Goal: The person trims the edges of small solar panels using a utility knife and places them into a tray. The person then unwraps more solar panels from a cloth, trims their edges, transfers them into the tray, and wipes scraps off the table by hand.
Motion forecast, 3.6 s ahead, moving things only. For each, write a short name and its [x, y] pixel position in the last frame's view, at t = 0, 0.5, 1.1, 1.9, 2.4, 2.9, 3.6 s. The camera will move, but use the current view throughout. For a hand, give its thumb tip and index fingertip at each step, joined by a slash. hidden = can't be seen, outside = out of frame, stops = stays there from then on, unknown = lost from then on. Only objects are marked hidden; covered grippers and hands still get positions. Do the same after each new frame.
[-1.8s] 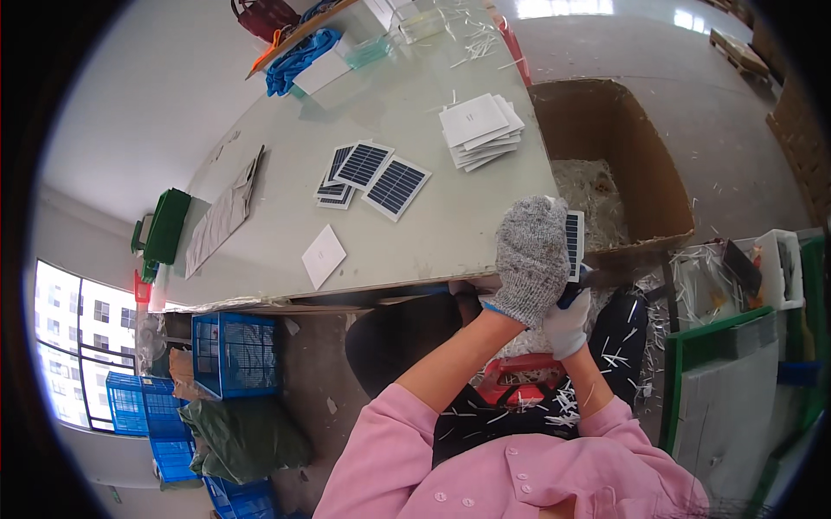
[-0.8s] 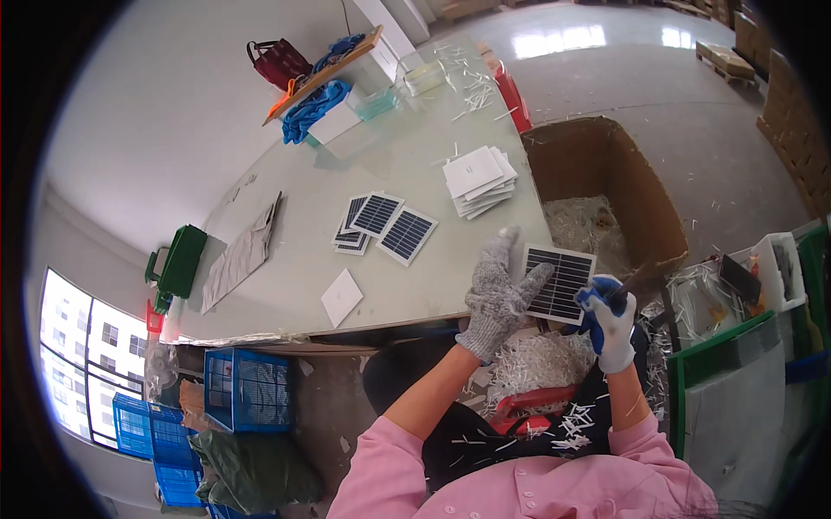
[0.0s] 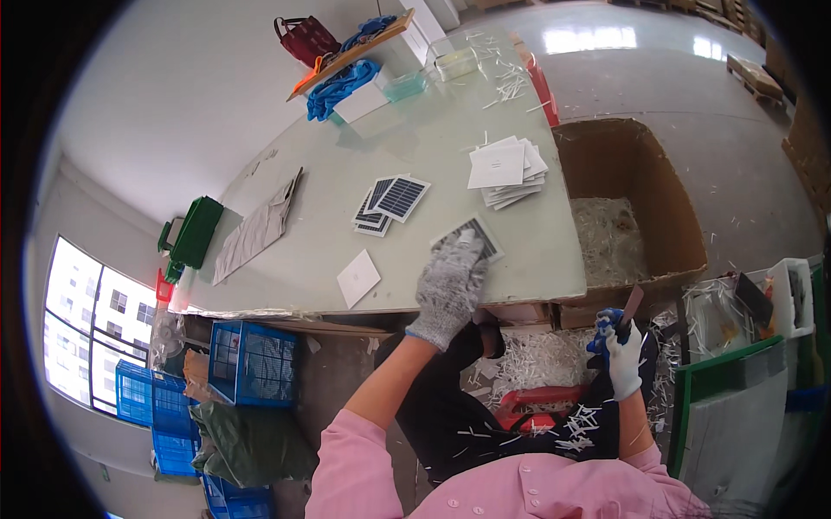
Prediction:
utility knife: [627, 315] [608, 286] [591, 307] [569, 340] [601, 300] [605, 282] [560, 344]
small solar panel: [467, 247] [579, 279] [575, 274] [577, 279] [581, 277] [586, 274] [573, 282]
left hand: [477, 264]/[463, 237] [575, 268]/[579, 248] [568, 263]/[570, 240] [571, 270]/[583, 250] [578, 269]/[580, 242] [580, 265]/[581, 241] [564, 272]/[568, 244]
right hand: [607, 323]/[604, 317] [580, 299]/[581, 295] [566, 304]/[578, 287] [552, 348]/[559, 342] [573, 310]/[572, 308] [566, 281]/[579, 266] [541, 356]/[547, 344]

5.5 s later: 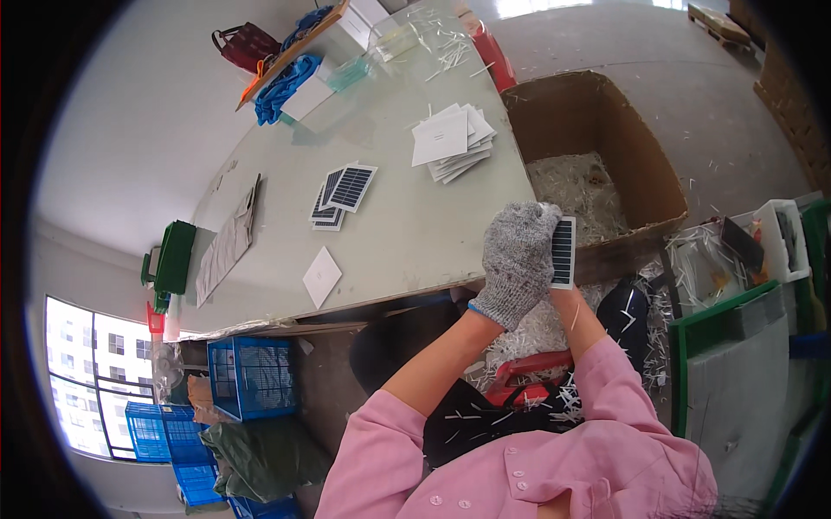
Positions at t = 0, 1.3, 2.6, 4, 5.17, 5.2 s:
utility knife: hidden [644, 284] [587, 262] [572, 221] hidden hidden
small solar panel: [552, 252] [435, 129] [442, 131] stops
small solar panel: [351, 187] [351, 187] [529, 242] [545, 248] [557, 235] [559, 240]
left hand: [551, 240]/[554, 210] [452, 145]/[445, 138] [531, 276]/[543, 247] [548, 228]/[547, 205] stops
right hand: [534, 208]/[520, 208] [616, 284]/[613, 280] [564, 275]/[568, 272] [561, 223]/[552, 218] [532, 237]/[544, 216] [528, 227]/[540, 206]

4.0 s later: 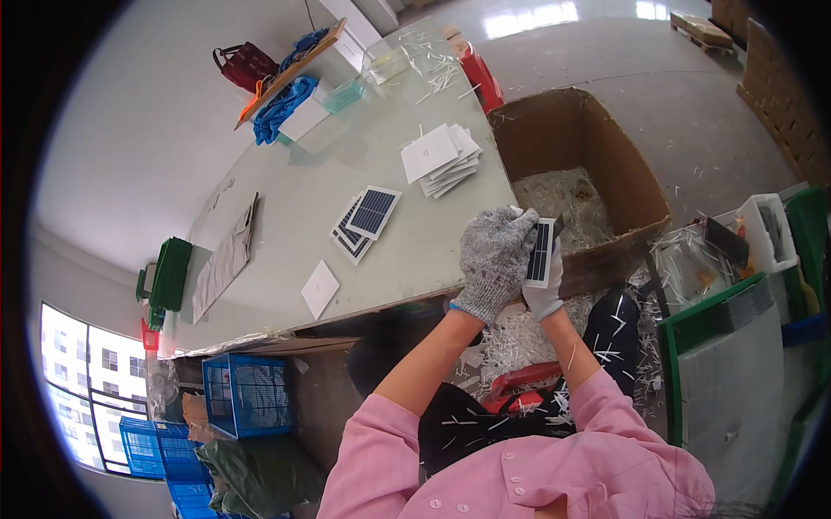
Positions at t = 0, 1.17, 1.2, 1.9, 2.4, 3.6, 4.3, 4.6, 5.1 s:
utility knife: [557, 230] hidden hidden [529, 330] [538, 204] [545, 228] [579, 259] [592, 253] [616, 273]
small solar panel: [530, 252] [540, 238] [542, 243] [527, 241] [535, 247] [525, 239] [530, 251] [522, 271] [430, 153]
left hand: [533, 236]/[531, 214] [531, 233]/[532, 212] [534, 233]/[536, 213] [526, 235]/[533, 211] [529, 234]/[524, 204] [519, 228]/[519, 210] [532, 235]/[534, 211] [540, 244]/[537, 237] [448, 184]/[431, 156]
right hand: [547, 232]/[539, 229] [521, 247]/[531, 227] [517, 238]/[527, 217] [519, 343]/[515, 329] [536, 228]/[521, 218] [524, 233]/[534, 226] [553, 267]/[565, 250] [569, 265]/[577, 245] [591, 287]/[595, 271]

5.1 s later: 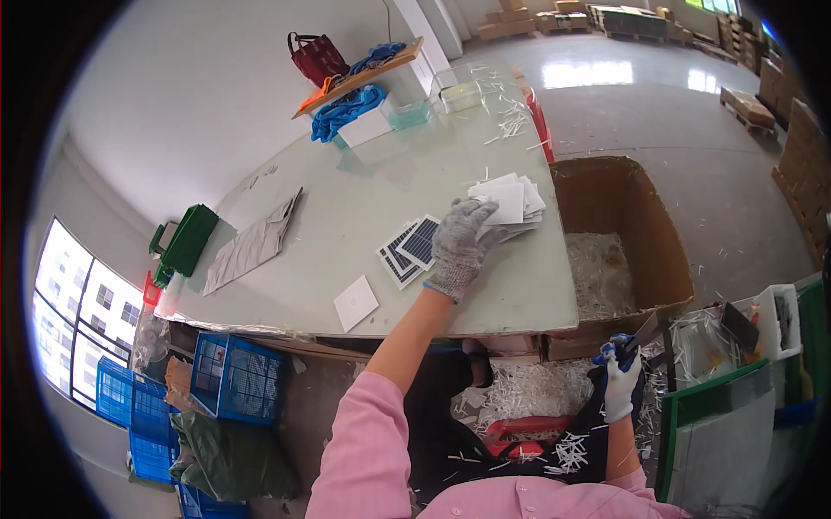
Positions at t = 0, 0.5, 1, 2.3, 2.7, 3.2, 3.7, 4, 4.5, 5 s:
utility knife: [635, 343] [616, 340] [595, 308] [570, 366] [565, 253] [580, 352] [566, 255] [590, 316] [578, 341] [627, 308]
small solar panel: [423, 241] [492, 276] [573, 304] [569, 306] [573, 312] [568, 311] [576, 318] [567, 312] [568, 308] [575, 314]
left hand: [501, 233]/[491, 204] [476, 299]/[492, 274] [566, 291]/[573, 272] [566, 295]/[572, 272] [575, 302]/[578, 277] [568, 305]/[575, 279] [574, 310]/[576, 281] [563, 304]/[568, 278] [562, 300]/[565, 274] [565, 293]/[573, 277]
right hand: [609, 352]/[616, 338] [593, 347]/[597, 338] [566, 321]/[566, 320] [543, 374]/[547, 359] [571, 287]/[554, 272] [552, 369]/[555, 366] [563, 291]/[561, 273] [565, 330]/[561, 327] [562, 336]/[573, 320] [598, 325]/[597, 322]

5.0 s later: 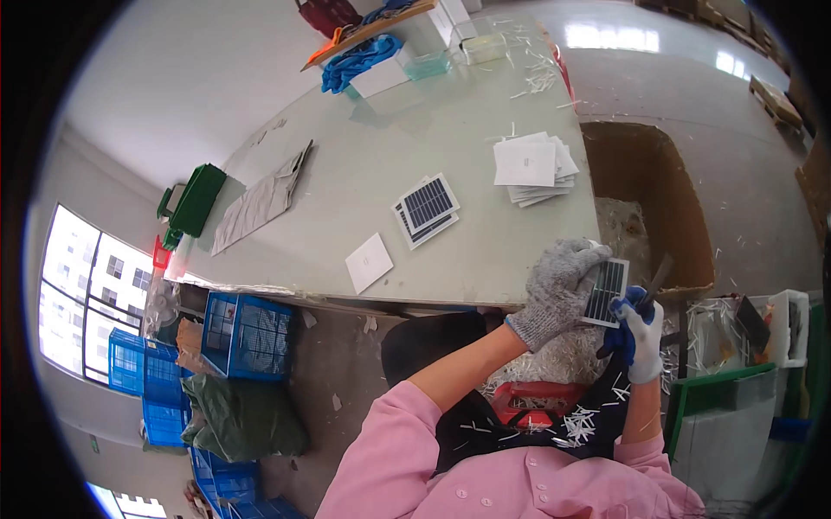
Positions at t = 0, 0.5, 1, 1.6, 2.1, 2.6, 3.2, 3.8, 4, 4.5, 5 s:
utility knife: [652, 289] [570, 150] [640, 259] [616, 297] [617, 290] [618, 283] [616, 257] [612, 304] [616, 290] [610, 300] [605, 311]
small solar panel: [600, 291] [539, 147] [536, 153] stops
small solar panel: [427, 204] [458, 220] [490, 244] [604, 278] [603, 275] [601, 283] [603, 280] [594, 288] [598, 285] [604, 286] [593, 290]
left hand: [592, 267]/[600, 252] [477, 223]/[449, 195] [489, 258]/[502, 233] [596, 266]/[607, 242] [596, 267]/[602, 237] [592, 274]/[600, 247] [597, 268]/[602, 245] [586, 283]/[590, 253] [595, 279]/[607, 252] [598, 273]/[602, 247] [590, 278]/[599, 250]
right hand: [621, 304]/[620, 300] [565, 172]/[554, 147] [618, 272]/[618, 268] [586, 312]/[585, 312] [599, 258]/[594, 247] [595, 297]/[590, 293] [601, 257]/[596, 247] [587, 310]/[583, 305] [585, 305]/[584, 307] [598, 260]/[593, 246] [572, 323]/[574, 313]

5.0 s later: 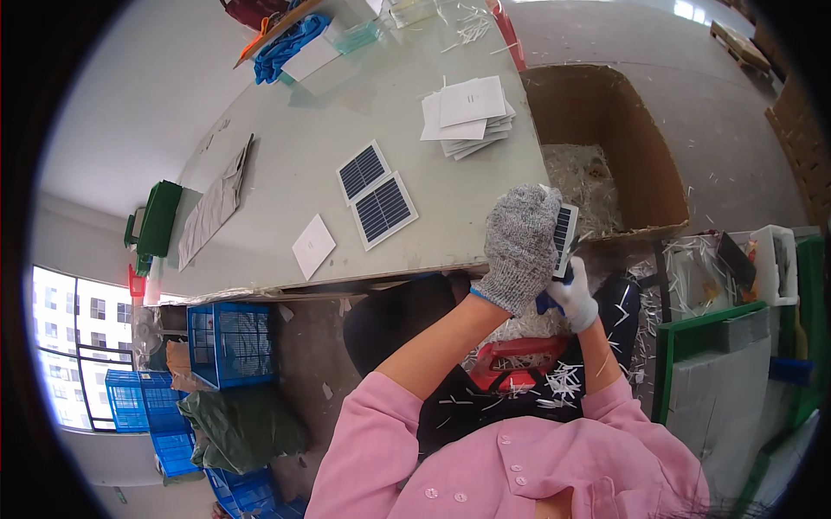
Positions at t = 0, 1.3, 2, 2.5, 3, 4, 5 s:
utility knife: [571, 259] [633, 166] [614, 223] [577, 225] [570, 253] [577, 190] [627, 211]
small solar panel: [552, 239] [546, 152] [471, 103] stops
small solar panel: [384, 210] [376, 212] [523, 242] [548, 232] stops
left hand: [548, 226]/[554, 194] [424, 211]/[417, 184] [523, 223]/[513, 192] [549, 219]/[553, 194] [545, 219]/[548, 187] [548, 217]/[550, 190] [543, 216]/[536, 183]
right hand: [537, 277]/[537, 266] [583, 164]/[589, 148] [588, 232]/[588, 228] [547, 240]/[546, 241] [542, 253]/[554, 238] [561, 201]/[574, 197] [593, 210]/[587, 209]

